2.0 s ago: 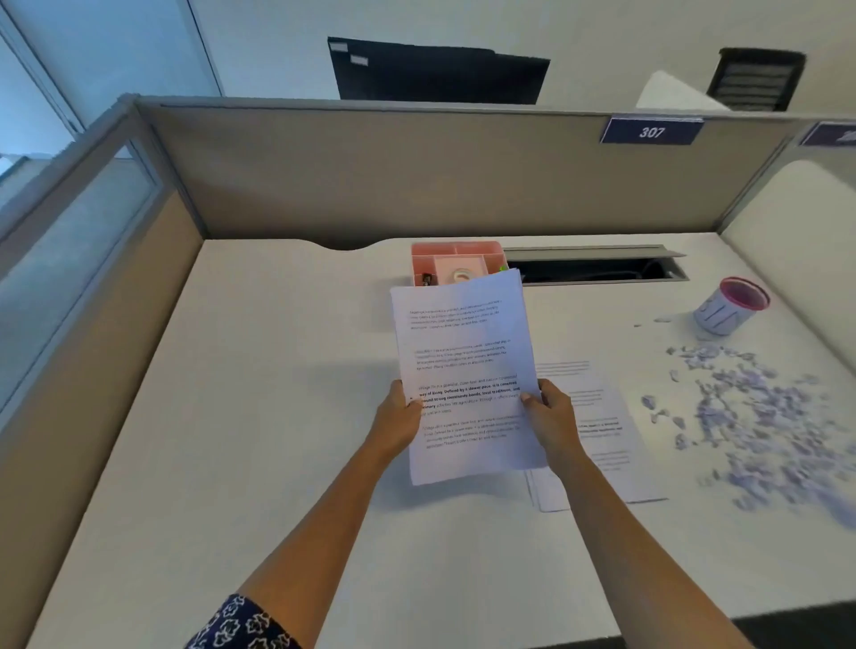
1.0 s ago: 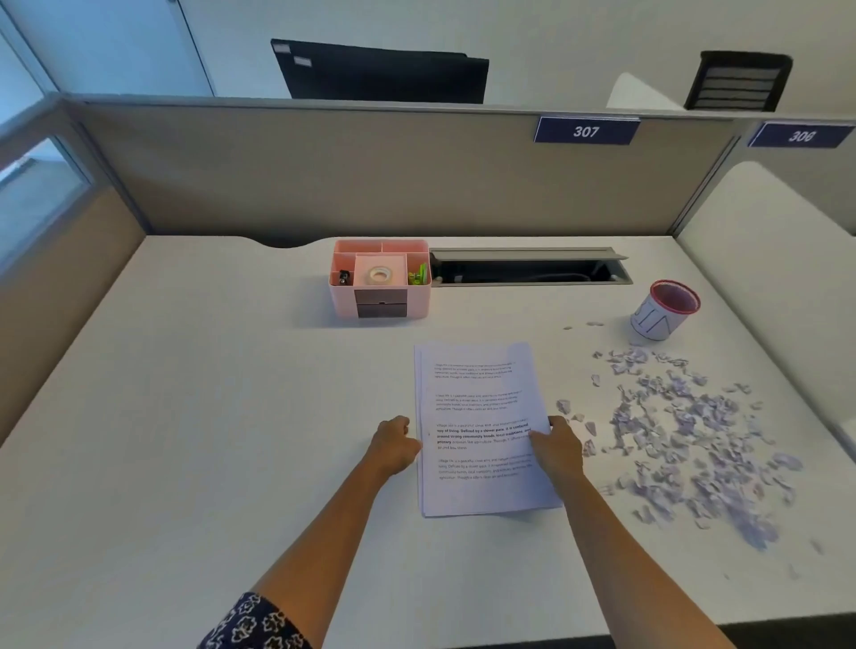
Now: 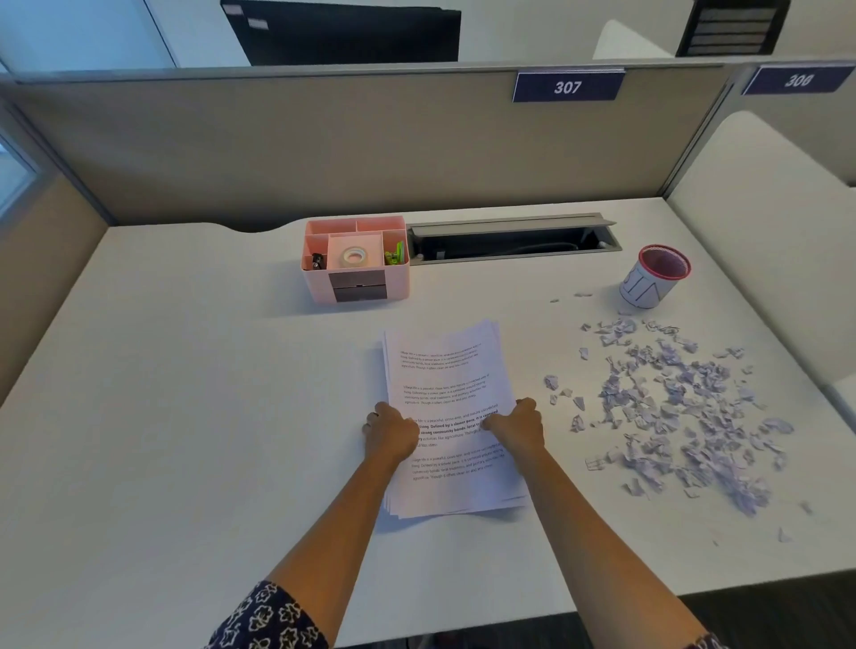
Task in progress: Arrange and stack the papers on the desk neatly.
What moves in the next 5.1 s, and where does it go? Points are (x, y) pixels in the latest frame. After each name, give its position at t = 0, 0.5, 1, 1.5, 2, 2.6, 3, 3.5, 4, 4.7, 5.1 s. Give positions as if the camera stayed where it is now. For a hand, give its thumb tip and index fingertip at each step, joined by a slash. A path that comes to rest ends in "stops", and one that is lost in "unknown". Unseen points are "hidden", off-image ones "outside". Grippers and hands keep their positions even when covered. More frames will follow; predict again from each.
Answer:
stack of printed papers: (451, 420) (448, 373) (448, 318) (444, 343) (416, 306) (433, 320) (445, 343) (445, 351) (441, 356) (434, 282) (449, 294)
left hand: (406, 423)/(386, 413) (387, 384)/(393, 372) (390, 335)/(377, 302) (378, 360)/(384, 338) (363, 334)/(368, 322) (377, 362)/(374, 347) (344, 335)/(344, 325) (352, 363)/(355, 347) (350, 369)/(356, 360) (382, 358)/(382, 344) (364, 353)/(351, 338)
right hand: (485, 423)/(517, 410) (496, 390)/(495, 366) (497, 329)/(500, 301) (487, 373)/(485, 348) (498, 355)/(499, 343) (475, 354)/(476, 337) (504, 358)/(499, 343) (509, 372)/(504, 344) (504, 374)/(500, 361) (464, 325)/(467, 305) (476, 316)/(474, 303)

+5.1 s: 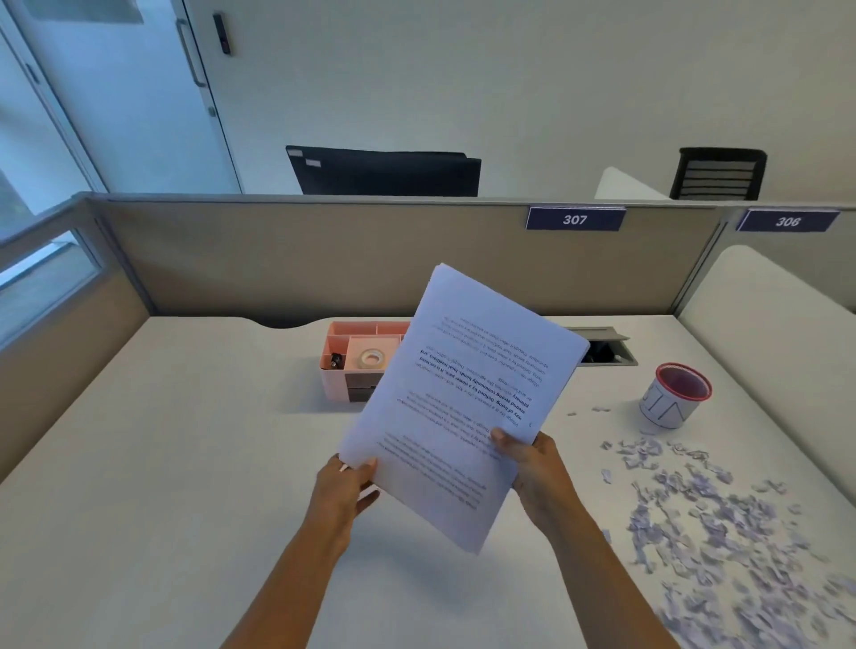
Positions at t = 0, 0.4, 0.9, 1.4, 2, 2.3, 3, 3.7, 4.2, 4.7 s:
stack of printed papers: (463, 404) (449, 423) (459, 451) (441, 447) (433, 406) (459, 438) (446, 501) (435, 471) (374, 452) (333, 424)
left hand: (372, 461)/(360, 444) (383, 416)/(390, 406) (380, 455)/(400, 438) (364, 447)/(379, 436) (380, 459)/(386, 441) (326, 434)/(330, 423) (341, 483)/(352, 472) (330, 477)/(339, 470) (290, 517)/(294, 502) (278, 521)/(285, 500)
right hand: (490, 430)/(488, 415) (490, 447)/(478, 435) (497, 476)/(484, 457) (496, 457)/(488, 443) (479, 453)/(476, 435) (515, 469)/(510, 452) (522, 519)/(511, 499) (517, 475)/(509, 464) (483, 433)/(506, 423) (345, 435)/(349, 419)

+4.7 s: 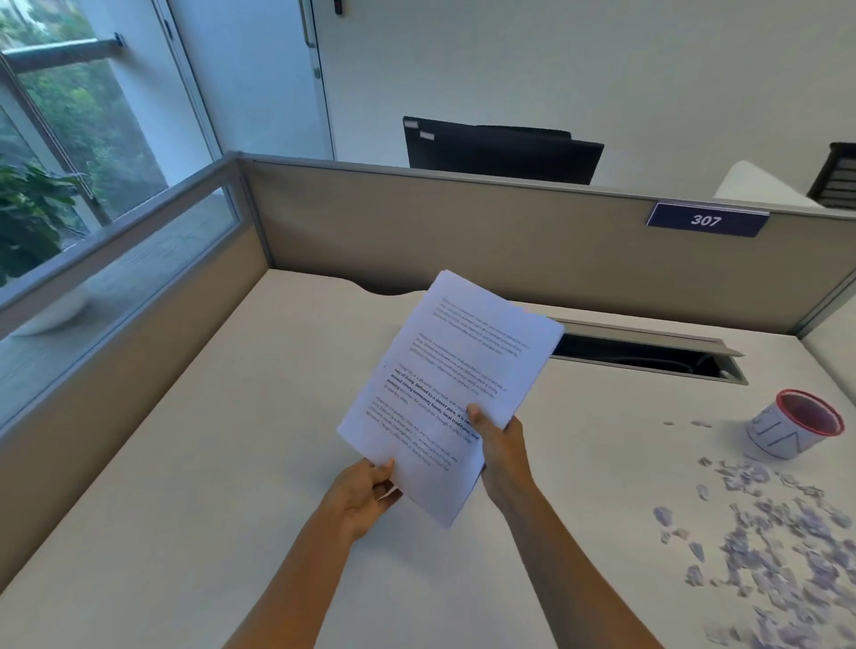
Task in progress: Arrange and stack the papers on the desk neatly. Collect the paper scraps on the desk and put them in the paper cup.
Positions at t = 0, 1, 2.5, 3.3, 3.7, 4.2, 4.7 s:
stack of printed papers: (448, 395) (349, 431) (362, 356) stops
left hand: (394, 471)/(398, 453) (283, 407)/(291, 411) (317, 331)/(315, 320) (278, 396)/(268, 374) (310, 469)/(288, 444) (484, 550)/(455, 509) (584, 591)/(552, 534)
right hand: (467, 408)/(469, 394) (362, 398)/(369, 394) (393, 344)/(413, 332) (402, 404)/(415, 389) (429, 469)/(430, 447) (580, 569)/(557, 538) outside

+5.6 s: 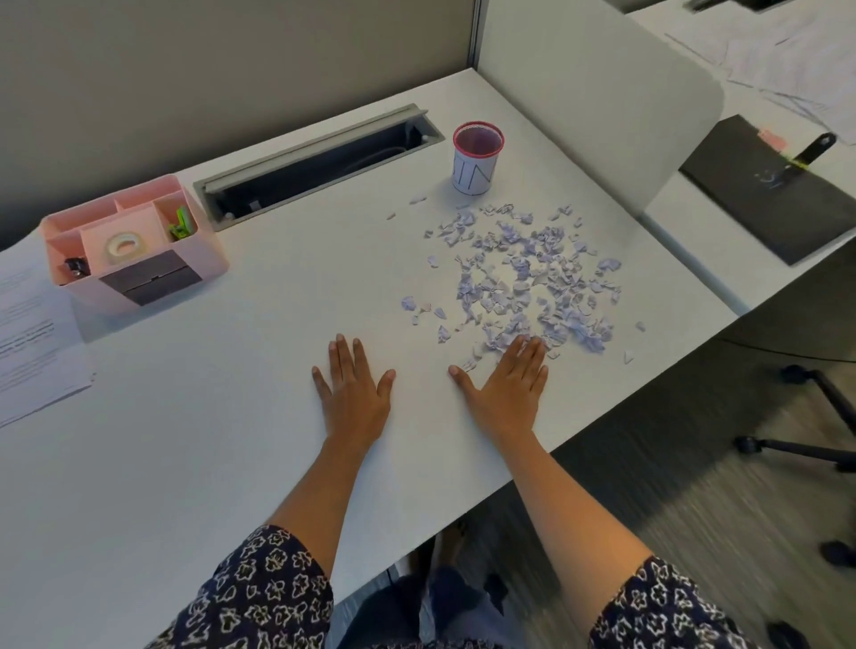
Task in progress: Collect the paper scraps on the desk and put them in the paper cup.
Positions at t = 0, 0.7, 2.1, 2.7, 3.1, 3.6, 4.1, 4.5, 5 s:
paper scraps: (524, 281) (524, 281) (502, 160) (466, 103) (484, 130) (484, 130) (504, 174) (507, 207) (490, 218)
left hand: (386, 372)/(350, 344) (380, 299)/(346, 277) (370, 272)/(354, 250) stops
right hand: (456, 366)/(529, 339) (462, 315)/(483, 278) (492, 162)/(496, 158) (467, 131)/(475, 124) (408, 158)/(404, 158) (416, 222)/(416, 217) (465, 218)/(478, 206) (455, 253)/(454, 232) (493, 241)/(483, 236)

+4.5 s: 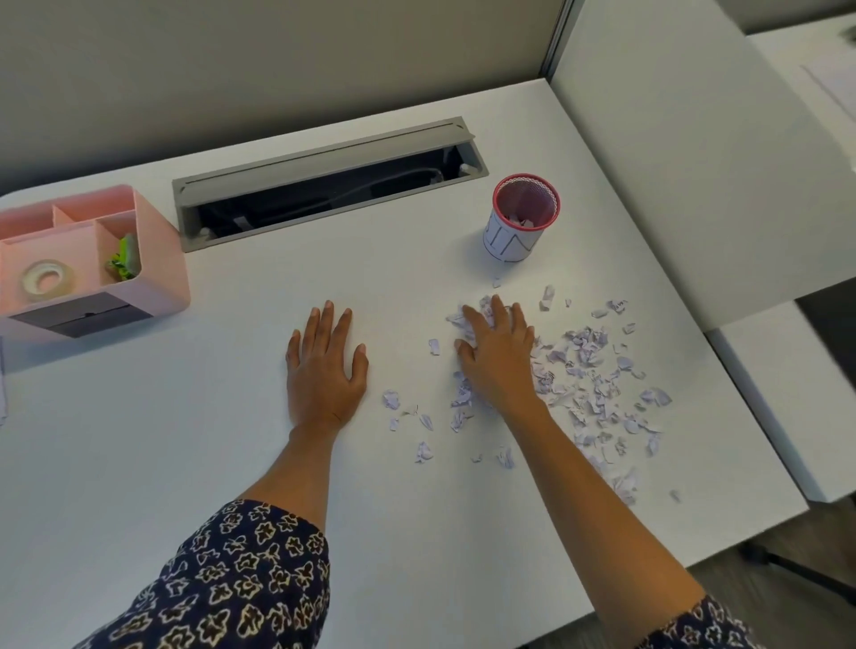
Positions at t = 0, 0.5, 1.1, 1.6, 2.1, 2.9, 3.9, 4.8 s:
paper scraps: (535, 368) (512, 341) (529, 212) (533, 389) (533, 389) (545, 381) (500, 364) (513, 205)
right hand: (465, 341)/(471, 309) (515, 336)/(505, 325) (529, 195)/(532, 186) (535, 166)/(532, 163) (496, 297)/(489, 290) (552, 312)/(582, 310) (506, 364)/(495, 353) (519, 196)/(531, 181)

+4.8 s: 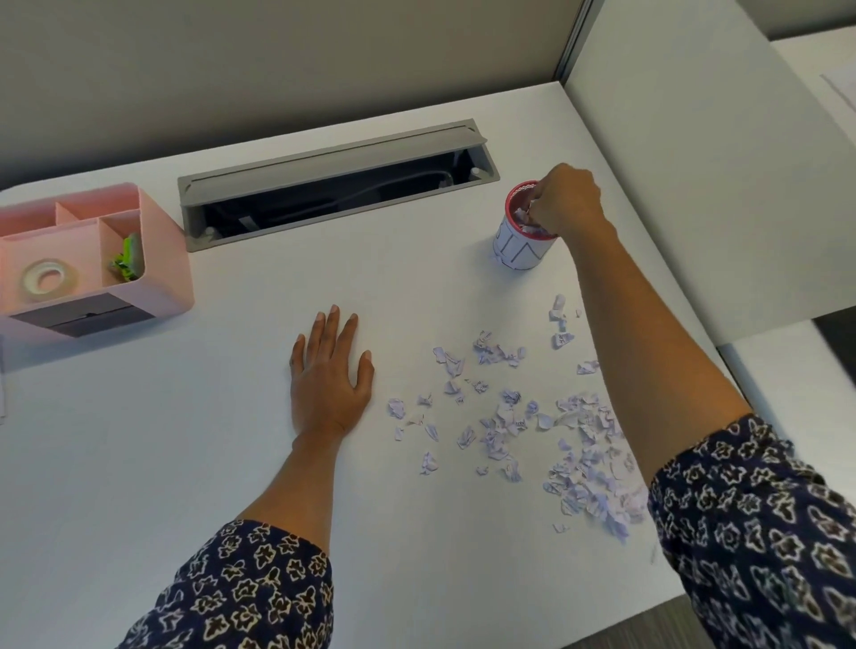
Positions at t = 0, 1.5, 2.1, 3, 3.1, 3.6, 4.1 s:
paper scraps: (527, 214) (531, 421) (531, 421) (483, 416) (487, 418) (503, 376) (551, 220)
right hand: (532, 204)/(544, 189) (483, 292)/(477, 255) (560, 301)/(565, 283) (398, 404)/(399, 376) (420, 406)/(407, 386) (503, 360)/(500, 344) (550, 210)/(548, 203)

